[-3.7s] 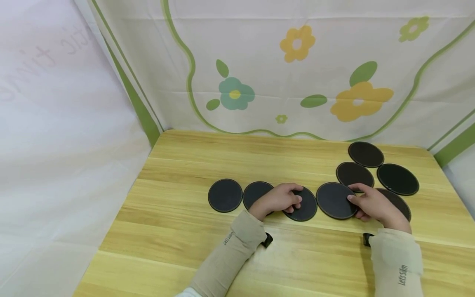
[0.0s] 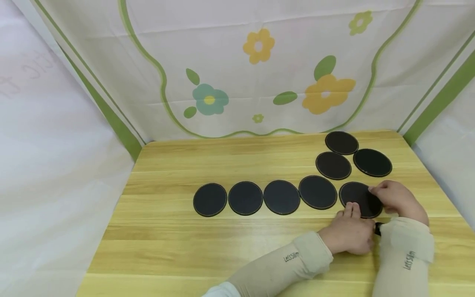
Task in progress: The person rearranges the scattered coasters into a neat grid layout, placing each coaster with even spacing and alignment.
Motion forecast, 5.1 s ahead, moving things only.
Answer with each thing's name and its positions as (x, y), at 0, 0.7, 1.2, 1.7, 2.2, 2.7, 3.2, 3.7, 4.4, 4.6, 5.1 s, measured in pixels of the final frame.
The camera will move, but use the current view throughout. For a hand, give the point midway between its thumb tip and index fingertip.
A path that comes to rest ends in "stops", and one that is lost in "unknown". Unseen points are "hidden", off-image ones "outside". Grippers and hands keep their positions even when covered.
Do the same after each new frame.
round black coaster: (361, 200) (361, 201) (356, 199) (360, 199) (361, 183) (321, 168) (294, 168) (271, 180) (236, 205) (228, 213) (218, 234)
left hand: (380, 234) (376, 236) (375, 237) (374, 235) (350, 200) (304, 168) (278, 164) (254, 177) (221, 203) (214, 210) (205, 229)
right hand: (377, 193) (378, 196) (371, 191) (375, 190) (380, 178) (340, 161) (313, 162) (285, 173) (247, 197) (238, 204) (226, 226)

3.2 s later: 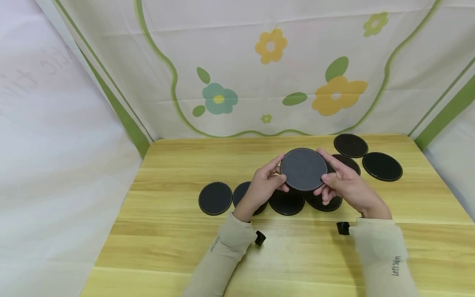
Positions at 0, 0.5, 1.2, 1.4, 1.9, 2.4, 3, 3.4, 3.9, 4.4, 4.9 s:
round black coaster: (304, 169) (279, 181) (243, 205) (234, 212) (223, 233) (219, 243) (218, 243) (211, 237) (211, 236) (212, 236) (215, 235)
left hand: (287, 165) (262, 177) (229, 202) (222, 209) (212, 228) (209, 237) (205, 232) (201, 228) (201, 226) (202, 226) (204, 214)
right hand: (323, 163) (294, 174) (254, 197) (246, 204) (232, 225) (227, 237) (229, 235) (223, 240) (223, 242) (225, 242) (230, 234)

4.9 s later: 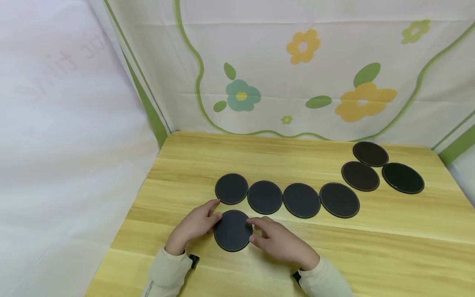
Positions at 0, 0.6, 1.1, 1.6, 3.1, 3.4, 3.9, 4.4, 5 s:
left hand: (221, 209) (225, 202) (225, 204) (225, 204) (301, 183) (310, 179) (333, 183) (364, 177) (363, 176)
right hand: (247, 231) (247, 233) (240, 247) (240, 246) (303, 189) (314, 181) (355, 165) (375, 173) (371, 174)

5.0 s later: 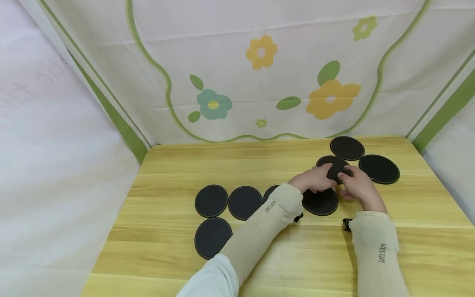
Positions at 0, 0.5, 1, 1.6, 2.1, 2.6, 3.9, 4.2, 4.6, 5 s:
round dark brown coaster: (334, 170) (329, 169) (321, 162) (303, 160) (292, 157) (291, 150) (278, 153) (278, 154) (273, 159) (266, 164)
left hand: (337, 172) (321, 162) (310, 163) (291, 161) (278, 152) (275, 142) (264, 144) (262, 146) (257, 152) (250, 156)
right hand: (345, 169) (343, 165) (338, 158) (318, 153) (305, 152) (305, 148) (293, 153) (293, 154) (288, 157) (281, 162)

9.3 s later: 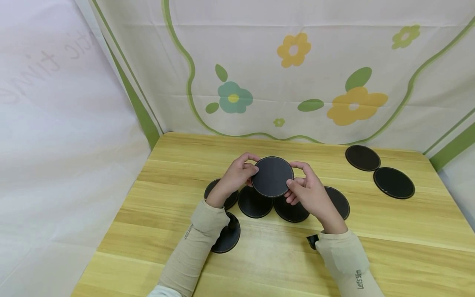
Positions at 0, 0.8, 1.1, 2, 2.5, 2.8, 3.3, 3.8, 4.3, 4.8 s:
round dark brown coaster: (272, 177) (272, 178) (272, 177) (271, 176) (269, 180) (268, 183) (266, 194) (266, 202) (265, 225) (263, 239)
left hand: (260, 165) (261, 166) (261, 165) (259, 163) (259, 167) (259, 170) (261, 178) (261, 187) (254, 210) (251, 223)

